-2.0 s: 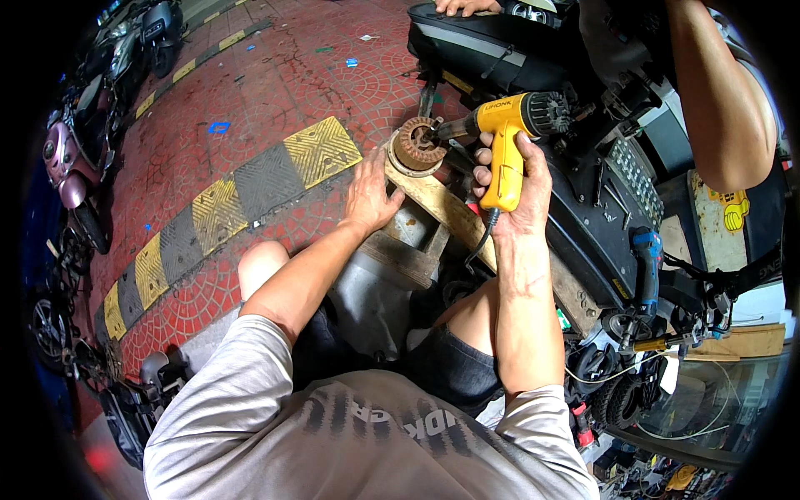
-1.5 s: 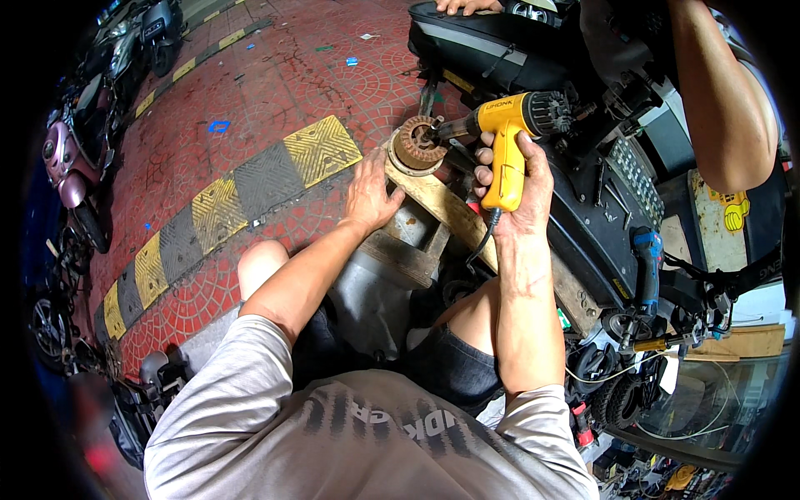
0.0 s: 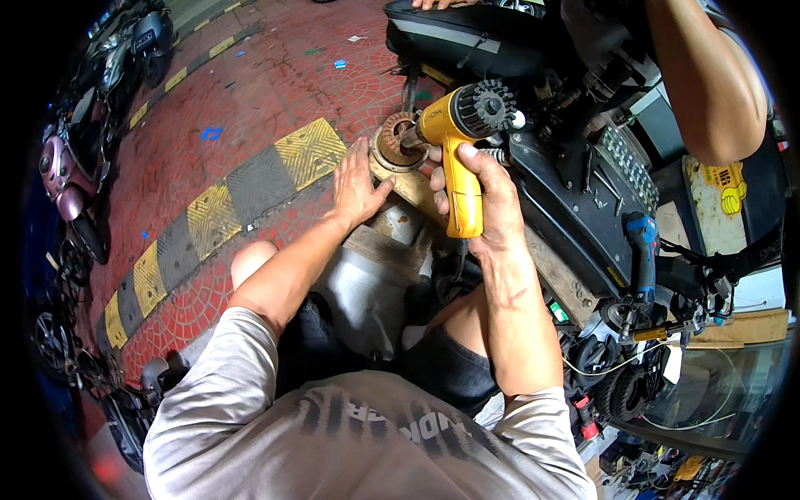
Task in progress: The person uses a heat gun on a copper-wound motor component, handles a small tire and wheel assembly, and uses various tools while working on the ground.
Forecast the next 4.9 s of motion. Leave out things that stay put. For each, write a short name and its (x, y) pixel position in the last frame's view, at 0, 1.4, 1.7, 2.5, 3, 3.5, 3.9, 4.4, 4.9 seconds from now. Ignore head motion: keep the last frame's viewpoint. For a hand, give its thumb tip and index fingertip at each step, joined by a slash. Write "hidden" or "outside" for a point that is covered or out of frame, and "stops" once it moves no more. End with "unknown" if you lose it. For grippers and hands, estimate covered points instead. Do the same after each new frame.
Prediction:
yellow heat gun: (455, 131) (494, 126) (491, 127) (471, 127) (491, 140) (396, 225) (357, 207) (358, 213) (403, 249)
left hand: (393, 180)/(366, 136) (417, 160)/(401, 105) (416, 157)/(399, 100) (377, 178)/(349, 163) (390, 178)/(365, 167) (370, 175)/(374, 178) (346, 171)/(365, 180) (350, 177)/(363, 185) (382, 194)/(399, 203)
right hand: (467, 144)/(436, 153) (507, 140)/(470, 144) (501, 139)/(467, 145) (485, 141)/(452, 150) (506, 170)/(474, 158) (393, 273)/(395, 252) (350, 241)/(358, 220) (352, 247)/(364, 230) (385, 285)/(400, 264)

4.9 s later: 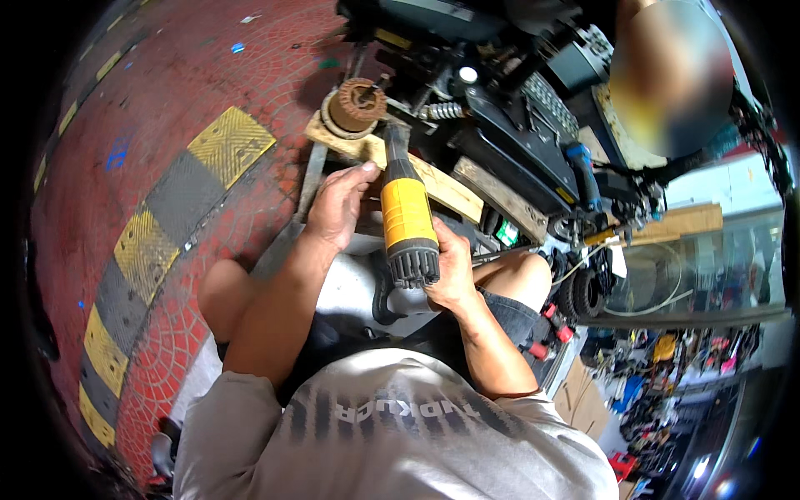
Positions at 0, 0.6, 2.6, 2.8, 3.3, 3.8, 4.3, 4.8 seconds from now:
yellow heat gun: (405, 212) (479, 246) (396, 221) (395, 220) (393, 226) stops
left hand: (363, 164)/(380, 170) (482, 185)/(494, 222) (361, 178)/(374, 177) (358, 180)/(369, 178) (375, 180)/(398, 197) (386, 178)/(418, 208) (388, 176)/(415, 202) (383, 173)/(410, 202)
right hand: (397, 251)/(405, 227) (487, 290)/(509, 266) (443, 264)/(453, 261) (442, 262)/(452, 259) (466, 264)/(468, 253) (434, 283)/(450, 256) (433, 286)/(450, 255) (429, 285)/(453, 266)

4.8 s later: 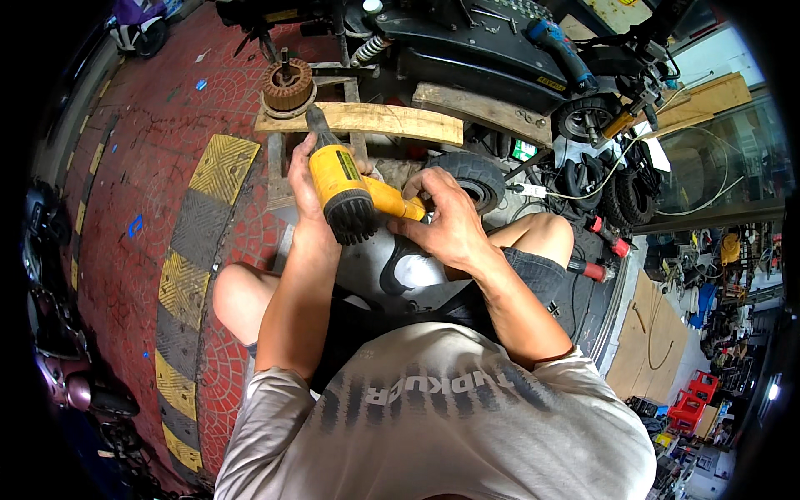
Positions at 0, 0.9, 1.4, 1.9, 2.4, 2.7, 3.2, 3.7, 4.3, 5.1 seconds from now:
yellow heat gun: (340, 179) (325, 177) (353, 239) (583, 89) (766, 168) hidden hidden hidden (784, 207) hidden
small tire with rusty hub: (468, 181) (468, 181) (468, 181) (468, 181) (468, 181) (468, 181) (489, 198) (478, 189) (461, 190) (427, 200)
left hand: (307, 134)/(348, 149) (289, 137)/(334, 145) (339, 170)/(396, 213) (336, 111)/(388, 132) (384, 107)/(422, 134) (385, 99)/(409, 117) (472, 207)/(473, 195) (482, 204)/(469, 156) (458, 194)/(450, 154) (435, 205)/(422, 170)
right hand: (397, 226)/(416, 198) (435, 229)/(442, 217) (388, 296)/(388, 273) (549, 147)/(542, 144) (744, 162)/(734, 150) unknown

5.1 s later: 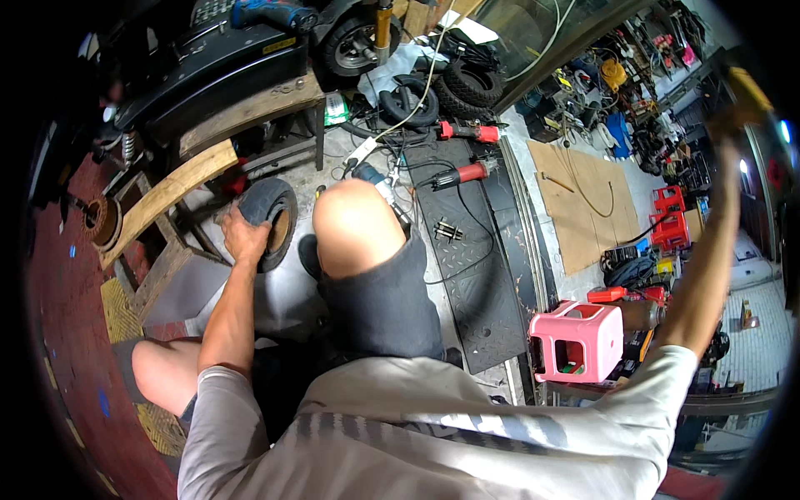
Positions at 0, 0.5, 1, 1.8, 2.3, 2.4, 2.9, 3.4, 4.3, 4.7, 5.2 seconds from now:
yellow heat gun: (748, 92) (546, 165) (521, 153) (514, 155) (504, 150) stops
small tire with rusty hub: (268, 221) (279, 215) (259, 227) (259, 228) (278, 214) (278, 214) (283, 208) (273, 210) (272, 222) (281, 211) (294, 222)
blue and silver impact wrench: (379, 185) (379, 185) (379, 185) (379, 185) (379, 185) (379, 185) (379, 185) (379, 185) (365, 188) (367, 185) (361, 166)
left hand: (264, 224)/(236, 202) (269, 222)/(244, 195) (256, 227)/(235, 196) (255, 228)/(235, 197) (275, 224)/(253, 192) (276, 224)/(254, 193) (285, 222)/(258, 195) (281, 230)/(245, 209) (273, 216)/(247, 226) (285, 211)/(260, 223) (294, 228)/(266, 224)
right hand: (709, 118)/(704, 132) (519, 169)/(521, 183) (513, 162)/(524, 175) (506, 173)/(525, 178) (499, 195)/(522, 197) (506, 193)/(527, 195) (487, 107)/(495, 96) (320, 179)/(330, 162) (371, 179)/(394, 169) (367, 191)/(394, 192) (371, 170)/(386, 155)

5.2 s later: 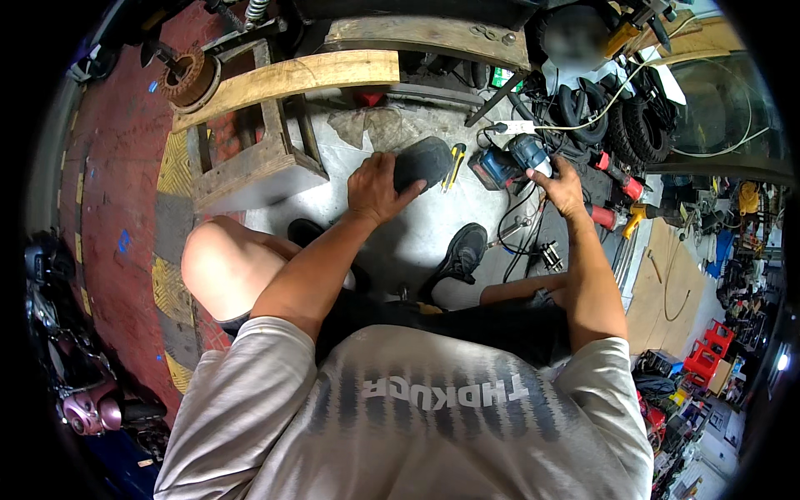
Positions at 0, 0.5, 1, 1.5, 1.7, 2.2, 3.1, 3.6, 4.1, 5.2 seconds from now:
small tire with rusty hub: (420, 166) (414, 167) (391, 153) (404, 161) (402, 160) (400, 157) (379, 160) (380, 156) (379, 153) (347, 176)
left hand: (424, 182)/(393, 159) (411, 183)/(384, 158) (390, 170)/(363, 163) (405, 179)/(374, 162) (402, 178)/(372, 162) (393, 174)/(365, 162) (373, 160)/(345, 147) (375, 149)/(347, 136) (374, 141)/(342, 139) (344, 174)/(309, 181)
right hand: (531, 168)/(549, 159) (418, 181)/(439, 151) (411, 215)/(418, 190) (411, 189)/(411, 151) (409, 187)/(408, 150) (405, 183)/(408, 147) (397, 203)/(385, 173) (378, 213)/(373, 183) (441, 190)/(427, 184) (427, 208)/(432, 182)

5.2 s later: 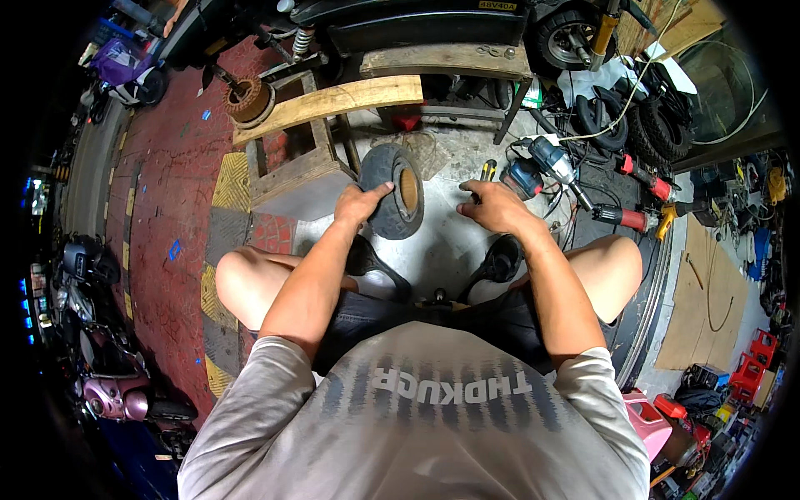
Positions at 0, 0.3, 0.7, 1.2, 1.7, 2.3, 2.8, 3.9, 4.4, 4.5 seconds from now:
small metal bearing puller: (586, 262) (586, 262) (586, 262) (586, 262) (586, 262) (586, 262) (558, 256) (614, 233) (736, 251) (741, 264)
left hand: (389, 186)/(358, 195) (389, 174)/(367, 164) (426, 153)/(419, 145) (512, 118)/(506, 120) (308, 104)/(288, 120) (593, 226)/(574, 216) (567, 252)/(553, 252) (611, 224)/(586, 208) (736, 239)/(729, 241) (743, 252)/(737, 256)
right hand: (462, 210)/(467, 189) (450, 207)/(452, 182) (469, 185)/(472, 160) (482, 203)/(484, 197) (670, 412)/(665, 409) (642, 469)/(636, 466) outside (595, 498)/(582, 499) outside outside

